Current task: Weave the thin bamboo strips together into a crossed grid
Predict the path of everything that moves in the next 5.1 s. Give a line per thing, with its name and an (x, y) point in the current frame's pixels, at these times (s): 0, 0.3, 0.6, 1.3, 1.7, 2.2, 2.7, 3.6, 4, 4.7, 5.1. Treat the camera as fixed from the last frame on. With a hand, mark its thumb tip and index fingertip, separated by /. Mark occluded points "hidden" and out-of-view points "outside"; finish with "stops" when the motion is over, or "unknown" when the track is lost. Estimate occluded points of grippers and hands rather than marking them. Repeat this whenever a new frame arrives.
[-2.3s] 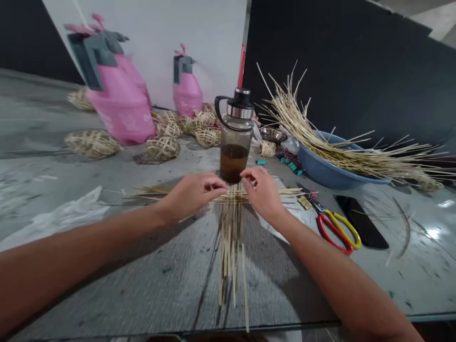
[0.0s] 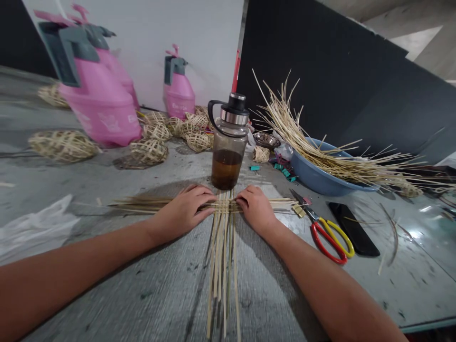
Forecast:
left hand: (215, 208)/(218, 202) (215, 208)/(219, 203) (216, 209)/(220, 208) (216, 211)/(221, 204) (216, 210)/(221, 202) (216, 215)/(226, 213) (216, 204)/(221, 203) (218, 217)/(227, 210) (214, 204)/(223, 201) (222, 233)/(227, 202) (212, 233)/(217, 201)
right hand: (238, 200)/(235, 204) (240, 198)/(237, 202) (238, 198)/(236, 201) (231, 213)/(229, 205) (233, 214)/(229, 201) (231, 212)/(226, 208) (239, 201)/(233, 202) (236, 202)/(229, 205) (243, 200)/(234, 201) (213, 219)/(220, 195) (236, 222)/(242, 199)

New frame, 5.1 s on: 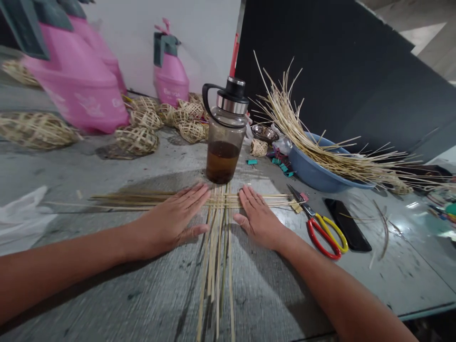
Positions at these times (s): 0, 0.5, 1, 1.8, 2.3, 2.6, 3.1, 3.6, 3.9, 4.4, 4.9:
left hand: (206, 229)/(212, 196) (188, 229)/(193, 195) (183, 226)/(187, 196) (222, 222)/(225, 191) (221, 224)/(223, 198) (218, 214)/(222, 197) (212, 209)/(222, 200) (215, 209)/(222, 205) (214, 207)/(219, 202) (213, 208)/(218, 203) (215, 208)/(217, 192)
right hand: (231, 218)/(238, 194) (242, 216)/(251, 194) (193, 220)/(206, 189) (217, 206)/(207, 198) (224, 205)/(217, 193) (226, 202)/(218, 196) (233, 198)/(222, 193) (228, 199)/(219, 197) (228, 198)/(217, 193) stops

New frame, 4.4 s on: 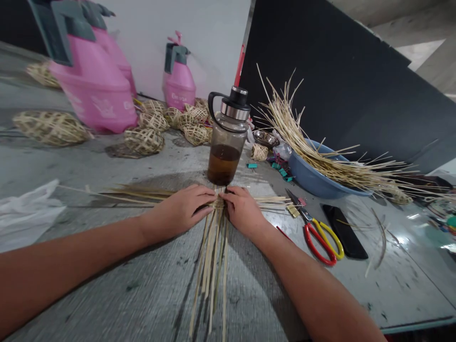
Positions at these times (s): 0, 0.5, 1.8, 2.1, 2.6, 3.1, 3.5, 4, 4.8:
left hand: (213, 209)/(217, 205) (214, 209)/(217, 194) (212, 206)/(213, 204) (213, 204)/(217, 200) (212, 206)/(219, 204) (211, 208)/(220, 206) (211, 209)/(219, 208) (211, 209)/(219, 207) (209, 207)/(211, 210)
right hand: (227, 201)/(217, 198) (228, 201)/(217, 196) (222, 208)/(219, 199) (222, 207)/(219, 199) (234, 202)/(225, 199) (225, 207)/(216, 203) (222, 209)/(214, 208) (228, 202)/(224, 205) (223, 206)/(217, 204)

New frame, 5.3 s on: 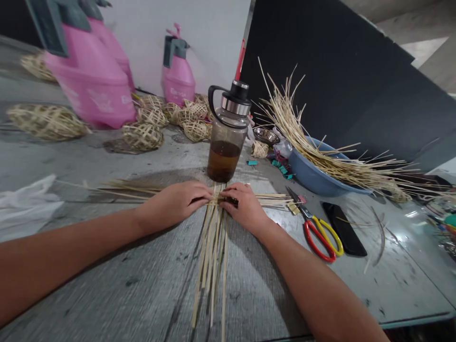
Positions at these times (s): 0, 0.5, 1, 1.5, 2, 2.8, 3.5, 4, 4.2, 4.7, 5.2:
left hand: (208, 200)/(212, 203) (209, 204)/(213, 205) (201, 194)/(205, 194) (202, 200)/(209, 203) (205, 200)/(210, 202) (210, 199)/(217, 195) (209, 199)/(217, 192) (209, 199)/(219, 192) (210, 198)/(218, 193) (210, 197)/(221, 191) (208, 198)/(220, 194)
right hand: (221, 204)/(218, 199) (220, 205)/(218, 200) (221, 204)/(218, 199) (221, 204)/(214, 198) (222, 204)/(218, 203) (225, 201)/(218, 196) (226, 199)/(223, 195) (225, 199)/(220, 188) (224, 199)/(220, 191) stops

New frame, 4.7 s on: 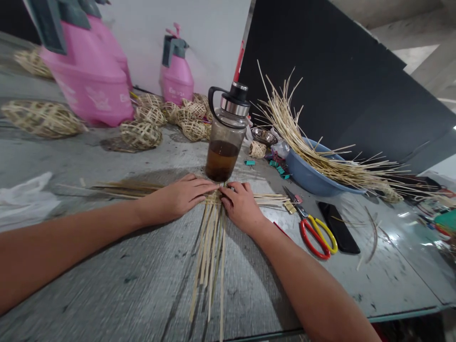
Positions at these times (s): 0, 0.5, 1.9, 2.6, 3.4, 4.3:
left hand: (207, 196)/(219, 190) (206, 197)/(218, 194) (207, 198)/(219, 192) (205, 196)/(212, 193) (204, 196)/(208, 199) (204, 199)/(202, 203)
right hand: (222, 199)/(217, 191) (222, 200)/(218, 191) (224, 199)/(221, 192) (224, 199)/(220, 196) (221, 200)/(214, 199) (220, 198)/(213, 200)

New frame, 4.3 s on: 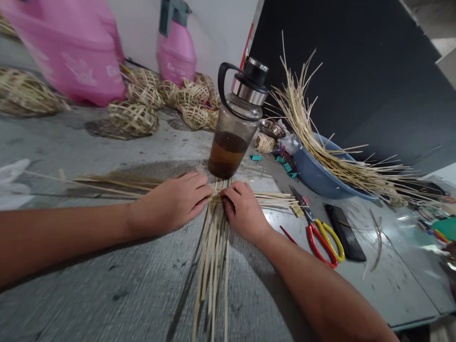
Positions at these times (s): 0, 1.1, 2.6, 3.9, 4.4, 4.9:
left hand: (207, 199)/(205, 202) (208, 201)/(211, 200) (203, 197)/(208, 195) (208, 214)/(220, 217) (206, 224)/(218, 231) (209, 225)/(219, 229)
right hand: (225, 199)/(217, 200) (224, 203)/(218, 203) (224, 203)/(219, 203) (219, 208)/(218, 198) (214, 216)/(215, 200) (214, 215)/(215, 199)

